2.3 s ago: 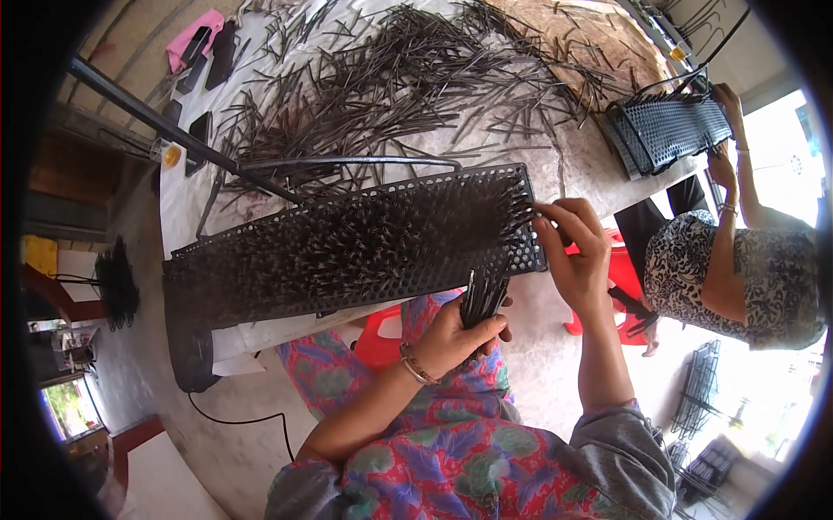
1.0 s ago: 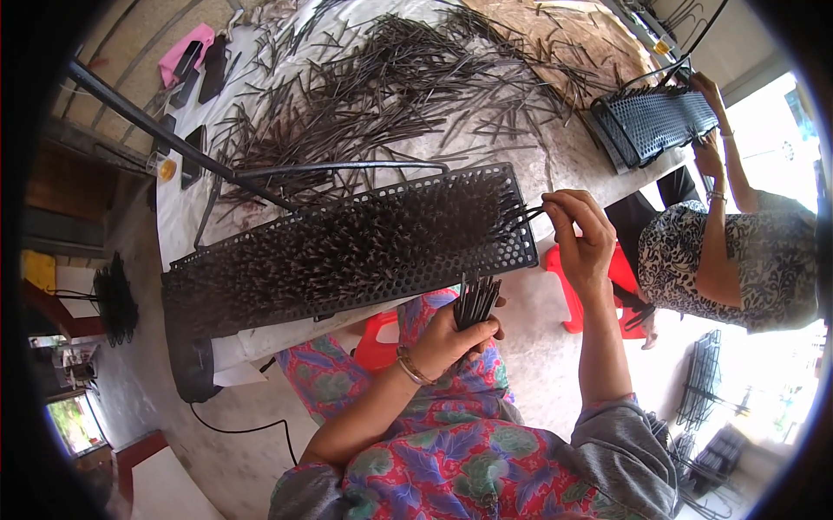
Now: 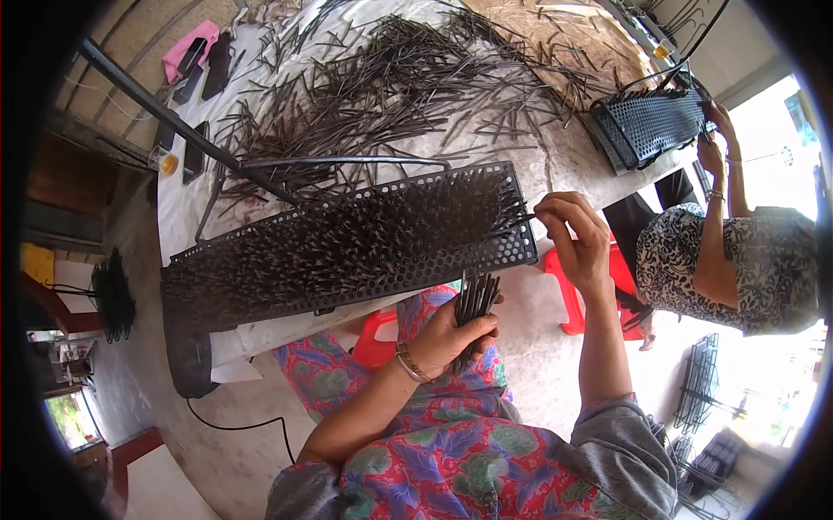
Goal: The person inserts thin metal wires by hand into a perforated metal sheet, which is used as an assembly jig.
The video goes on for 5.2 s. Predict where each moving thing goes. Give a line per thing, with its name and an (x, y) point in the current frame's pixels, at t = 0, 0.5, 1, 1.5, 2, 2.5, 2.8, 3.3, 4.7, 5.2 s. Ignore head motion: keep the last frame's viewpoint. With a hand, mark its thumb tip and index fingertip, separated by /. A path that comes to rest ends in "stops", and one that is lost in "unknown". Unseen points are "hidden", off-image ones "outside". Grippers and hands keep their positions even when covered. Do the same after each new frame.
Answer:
right hand: (544, 217)/(543, 209) (524, 219)/(525, 207) (517, 224)/(521, 208) (528, 221)/(531, 203) (516, 223)/(516, 213) (573, 209)/(570, 197) (562, 206)/(558, 194) (532, 229)/(531, 210) (527, 227)/(531, 213) (554, 251)/(551, 237)

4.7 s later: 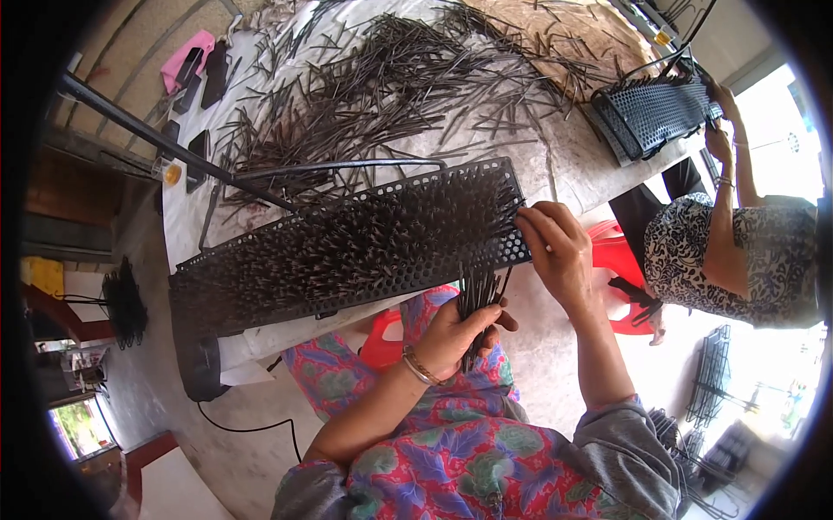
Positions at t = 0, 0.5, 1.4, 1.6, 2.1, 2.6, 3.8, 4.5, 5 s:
bundle of thin black wires: (476, 296) (481, 295) (481, 299) (483, 300) (494, 295) (488, 291) (480, 301) (442, 336) (417, 340)
left hand: (495, 306)/(506, 306) (503, 310)/(509, 302) (500, 307)/(506, 303) (502, 311)/(503, 315) (508, 314)/(514, 300) (503, 308)/(511, 308) (494, 319)/(502, 311) (457, 353)/(463, 336) (435, 356)/(442, 342)
right hand: (525, 225)/(528, 211) (554, 250)/(550, 236) (532, 223)/(529, 204) (529, 230)/(530, 211) (528, 259)/(525, 252) (602, 183)/(597, 179) (520, 279)/(517, 270) (460, 308)/(460, 304) (448, 285)/(452, 286)

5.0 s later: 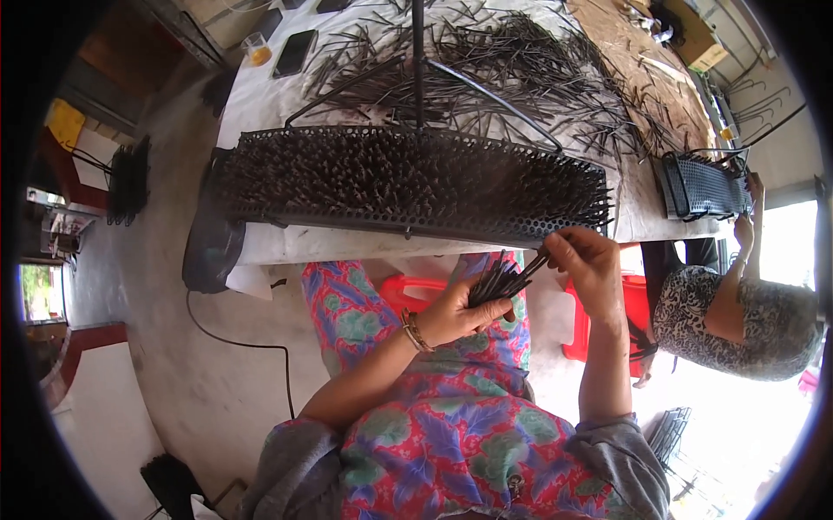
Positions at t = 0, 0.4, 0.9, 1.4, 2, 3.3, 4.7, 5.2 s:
bundle of thin black wires: (492, 286) (466, 272) (475, 273) (474, 272) (474, 273) (483, 279) stops
few thin black wires: (530, 269) (527, 237) hidden hidden hidden hidden hidden hidden
left hand: (508, 305)/(512, 297) (483, 282)/(487, 288) (491, 287)/(493, 292) (486, 286)/(486, 291) (486, 286)/(491, 289) (501, 298)/(509, 292) (507, 286)/(516, 284) (505, 291)/(515, 283)
right hand: (551, 241)/(548, 245) (562, 196)/(558, 200) (553, 200)/(549, 195) (515, 199)/(520, 186) (517, 216)/(522, 202) (527, 210)/(528, 197) (585, 196)/(582, 193) (585, 195)/(582, 192)

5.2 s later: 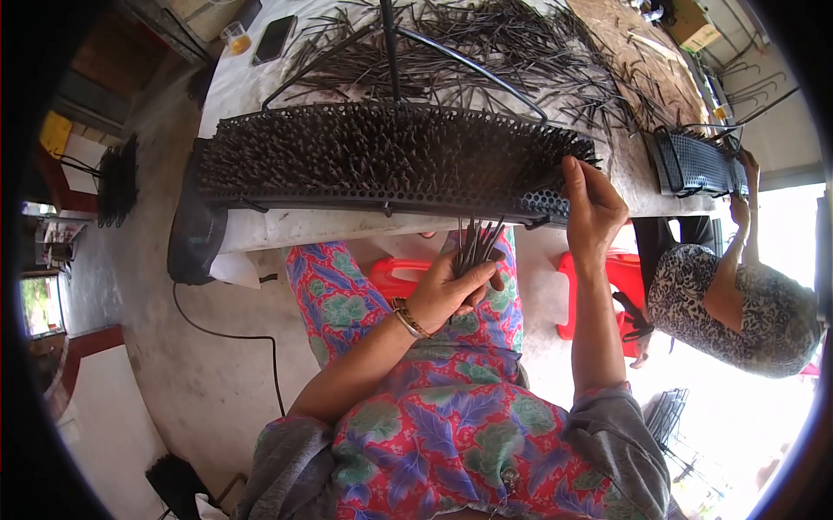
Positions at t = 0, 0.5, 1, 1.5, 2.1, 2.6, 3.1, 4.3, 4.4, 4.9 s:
bundle of thin black wires: (472, 252) (476, 253) (476, 252) (472, 252) (451, 250) stops
left hand: (491, 267)/(502, 260) (493, 267)/(503, 261) (493, 269)/(504, 261) (489, 266)/(500, 264) (473, 265)/(480, 268) (476, 268)/(482, 269) (480, 269)/(482, 272) (481, 272)/(489, 271) (479, 268)/(490, 266) (479, 266)/(482, 267)
right hand: (573, 166)/(570, 163) (567, 167)/(564, 164) (538, 186)/(544, 176) (526, 192)/(532, 181) (529, 168)/(519, 166) (491, 167)/(489, 157) (473, 182)/(475, 169) (470, 178)/(469, 165) (472, 179)/(470, 164) (481, 185)/(476, 167)

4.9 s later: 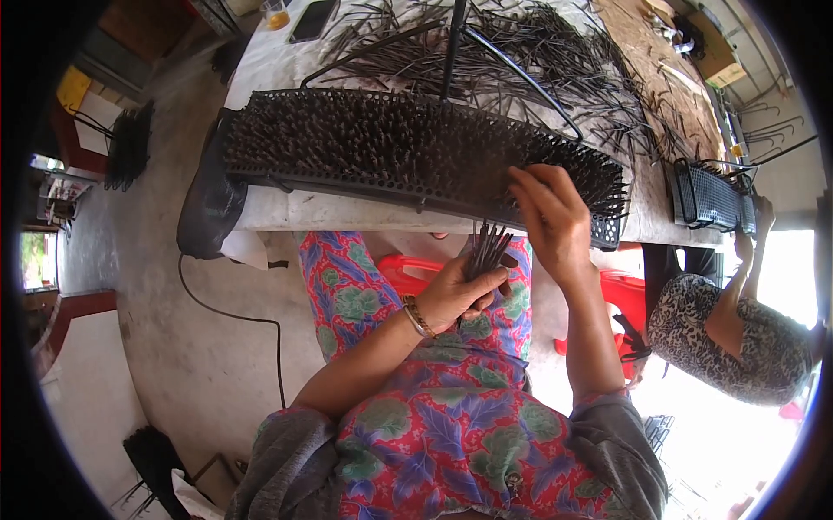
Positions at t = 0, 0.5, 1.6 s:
left hand: (505, 271)/(507, 273) (504, 266)/(514, 268) (495, 252)/(501, 262)
right hand: (519, 193)/(517, 174) (547, 214)/(542, 216) (519, 284)/(518, 259)

